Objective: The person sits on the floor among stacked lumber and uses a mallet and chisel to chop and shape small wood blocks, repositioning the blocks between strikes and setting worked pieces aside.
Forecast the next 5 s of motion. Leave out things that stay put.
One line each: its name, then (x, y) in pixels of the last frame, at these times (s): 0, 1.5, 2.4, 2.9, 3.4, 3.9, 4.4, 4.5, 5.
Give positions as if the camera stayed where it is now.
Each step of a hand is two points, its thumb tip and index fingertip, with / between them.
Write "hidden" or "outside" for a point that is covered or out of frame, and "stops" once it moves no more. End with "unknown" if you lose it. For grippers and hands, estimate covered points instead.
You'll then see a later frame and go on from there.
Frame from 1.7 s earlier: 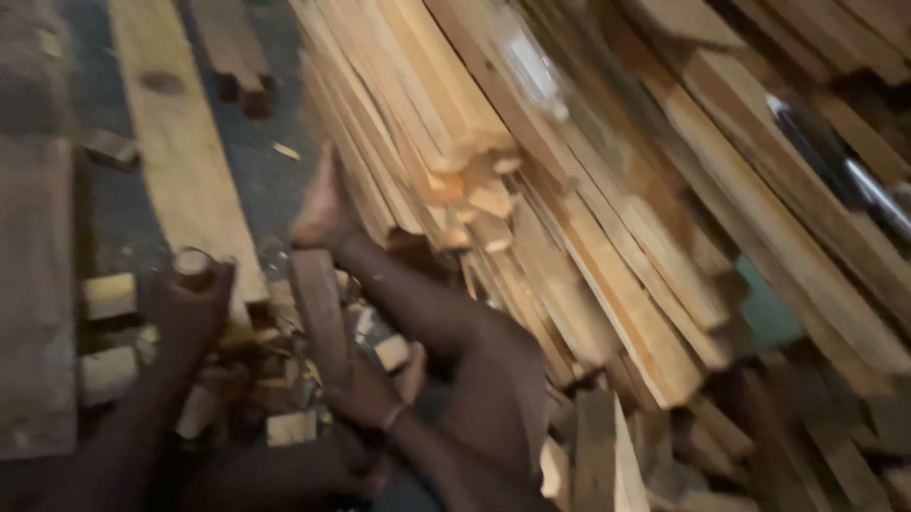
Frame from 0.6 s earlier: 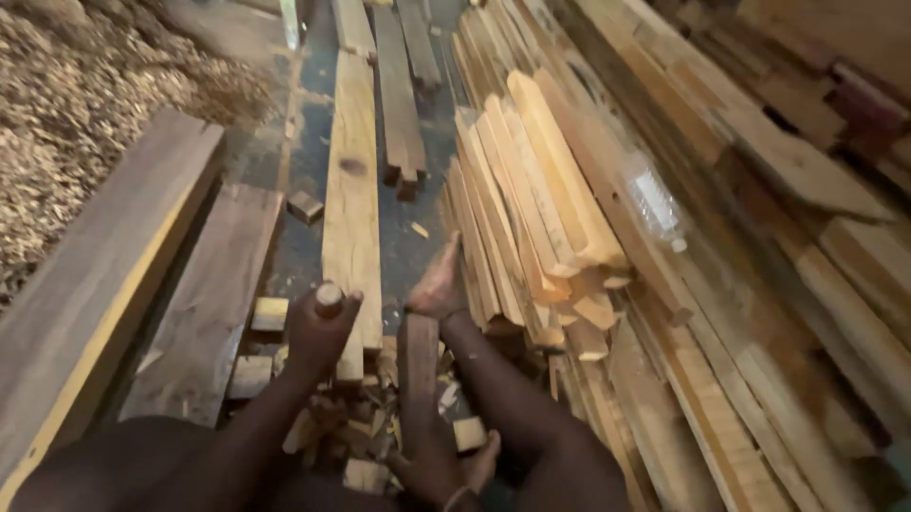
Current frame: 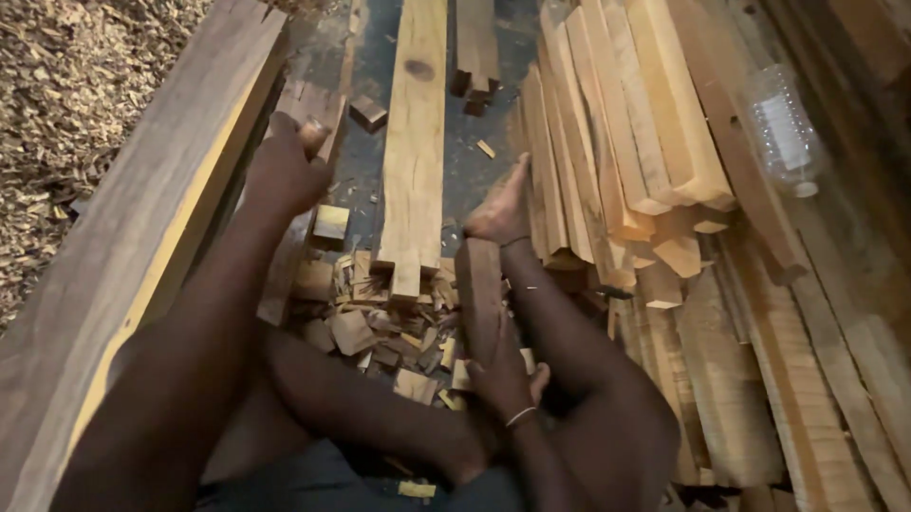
wide chisel with wooden handle: (302, 149) (282, 212) (282, 212) (282, 212) (282, 212) (282, 212) (282, 212) (282, 212) (293, 190)
dark wooden club mallet: (483, 313) (500, 322) (500, 322) (500, 322) (500, 322) (500, 322) (500, 322) (500, 322) (503, 307)
long yellow plank with a knot and tenons: (416, 135) (420, 141) (489, 96) (512, 90) (551, 92) (497, 126) (532, 109) stops
left hand: (319, 155)/(295, 127) (403, 240)/(373, 219) (464, 258)/(452, 208) (454, 265)/(446, 198) (408, 288)/(429, 258) (412, 277)/(412, 266) (413, 272)/(416, 265) (389, 208)/(385, 199) (321, 177)/(285, 163)
right hand: (464, 364)/(508, 306) (479, 221)/(495, 211) (490, 187)/(509, 154) (485, 203)/(519, 180) (490, 169)/(522, 150) (383, 390)/(371, 369) (412, 396)/(393, 370) (429, 394)/(422, 357) (472, 352)/(497, 315)

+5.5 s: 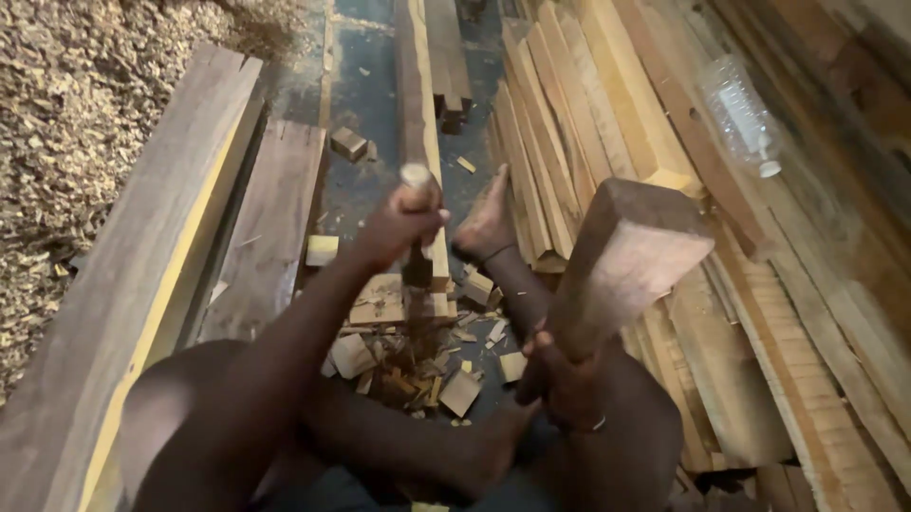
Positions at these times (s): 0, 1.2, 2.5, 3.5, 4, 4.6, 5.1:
wide chisel with wooden handle: (416, 216) (442, 249) (448, 256) (386, 275) (413, 339) (408, 352) (406, 340)
dark wooden club mallet: (609, 284) (663, 165) (507, 224) (485, 317) (485, 336) stops
left hand: (439, 222)/(433, 204) (472, 245)/(456, 240) (472, 248)/(464, 248) (396, 266)/(397, 248) (434, 392)/(438, 363) (410, 392)/(416, 353) (407, 383)/(416, 345)
right hand: (544, 339)/(549, 326) (550, 232)/(574, 217) (560, 253)/(568, 244) (488, 372)/(510, 331) (433, 396)/(422, 384) (427, 407)/(414, 412) (461, 221)/(495, 180)

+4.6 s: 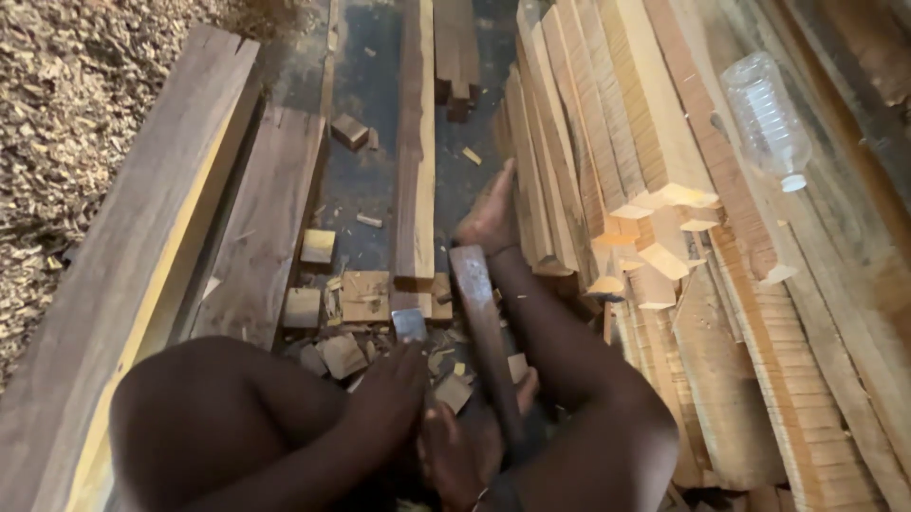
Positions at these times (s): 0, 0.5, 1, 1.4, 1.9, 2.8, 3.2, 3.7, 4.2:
wide chisel with wooden handle: (414, 356) (412, 340) (412, 333) (416, 321) (294, 190) (262, 227) stops
long yellow plank with a knot and tenons: (416, 145) (416, 145) (416, 145) (416, 145) (416, 145) (451, 160) (447, 152) (480, 175) (448, 183)
left hand: (412, 393)/(421, 354) (409, 382)/(420, 344) (408, 369)/(424, 334) (415, 356)/(436, 321) (289, 212)/(290, 193) (444, 262)/(400, 217) (413, 235)/(431, 237) (397, 275)/(415, 277) (391, 340)/(385, 332)
right hand: (428, 408)/(413, 410) (473, 217)/(513, 177) (475, 209)/(526, 164) (470, 199)/(522, 154) (445, 375)/(454, 357) (440, 386)/(436, 388) (448, 311)/(450, 294) (424, 342)/(428, 300) (401, 348)/(398, 320)

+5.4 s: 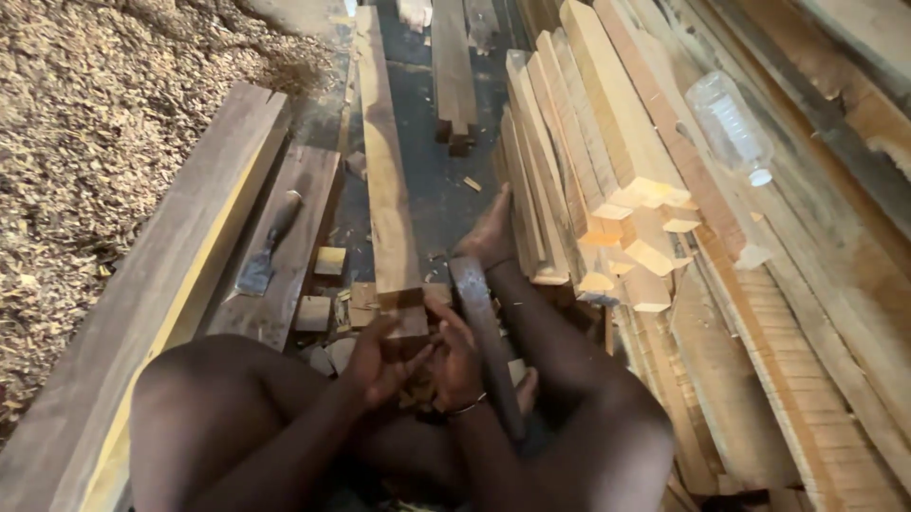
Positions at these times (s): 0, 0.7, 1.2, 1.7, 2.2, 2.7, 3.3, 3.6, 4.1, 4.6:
long yellow plank with a knot and tenons: (387, 174) (380, 173) (466, 129) outside outside outside (646, 165) (597, 39) (426, 115) (389, 185)
left hand: (393, 314)/(417, 313) (392, 319)/(431, 339) (480, 241)/(538, 261) (379, 290)/(380, 293) (396, 274)/(384, 252) (421, 244)/(391, 192) (414, 276)/(410, 212) (435, 282)/(445, 268) (396, 237)/(425, 256) (391, 261)/(412, 268)
right hand: (449, 322)/(433, 304) (454, 296)/(454, 269) (511, 163)/(600, 147) unknown

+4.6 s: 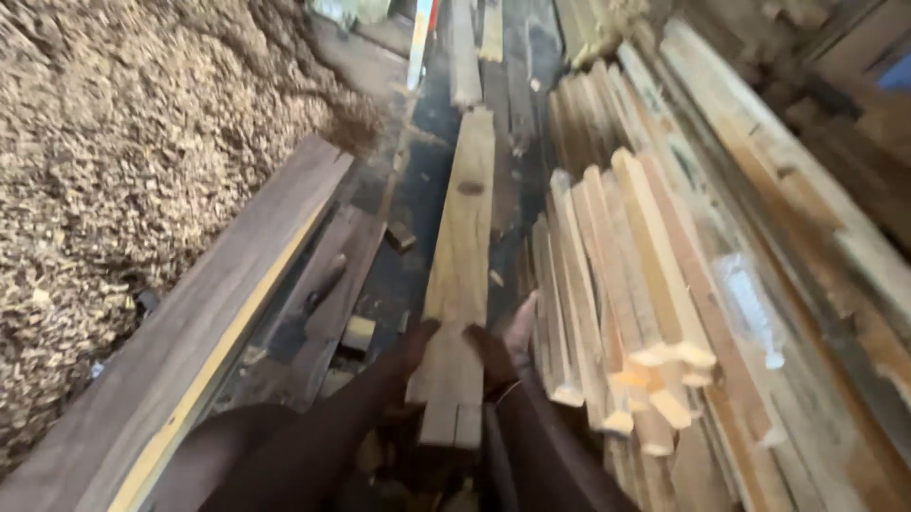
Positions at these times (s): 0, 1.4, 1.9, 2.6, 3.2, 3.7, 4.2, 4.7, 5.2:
wide chisel with wooden handle: (310, 304) (310, 304) (310, 304) (310, 304) (366, 280) (427, 286) (493, 336) stops
dark wooden club mallet: (523, 426) (523, 426) (523, 426) (523, 426) (535, 413) (515, 402) (560, 407) (695, 449) (551, 327)
long yellow plank with a knot and tenons: (463, 256) (462, 236) stops
left hand: (435, 321)/(448, 330) (424, 303)/(452, 310) (433, 349)/(417, 321) (399, 434)/(402, 402) (383, 280)/(378, 258) (426, 289)/(418, 276) (508, 340)/(492, 342) (512, 343)/(502, 337) (515, 344)/(508, 338)
right hand: (483, 309)/(479, 300) (454, 376)/(457, 346) (438, 491)/(437, 465) (407, 468)/(403, 469) (474, 439)/(494, 407) (480, 442)/(509, 405) (503, 452)/(524, 431) (617, 438)/(606, 416) (586, 355)/(596, 352)

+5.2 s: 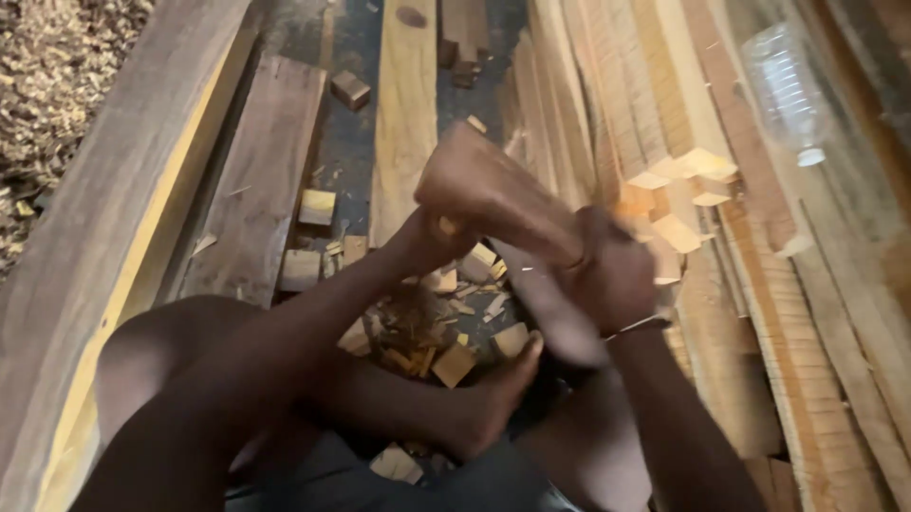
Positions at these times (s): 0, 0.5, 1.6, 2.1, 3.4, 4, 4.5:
wide chisel with wooden handle: (441, 235) (445, 242) (457, 246) (447, 237) (337, 312) (450, 226) (443, 225)
dark wooden club mallet: (512, 206) (504, 212) (699, 210) (510, 197) (512, 309) (489, 326) (489, 327)
left hand: (481, 235)/(473, 229) (477, 247)/(473, 241) (482, 255)/(474, 248) (467, 248)/(461, 243) (390, 353)/(401, 325) (489, 235)/(484, 227) (487, 233)/(474, 226)
right hand: (566, 235)/(578, 230) (553, 248)/(576, 233) (560, 257)/(608, 251) (561, 259)/(583, 252) (489, 345)/(491, 345) (543, 340)/(478, 337) (501, 322)/(465, 336)

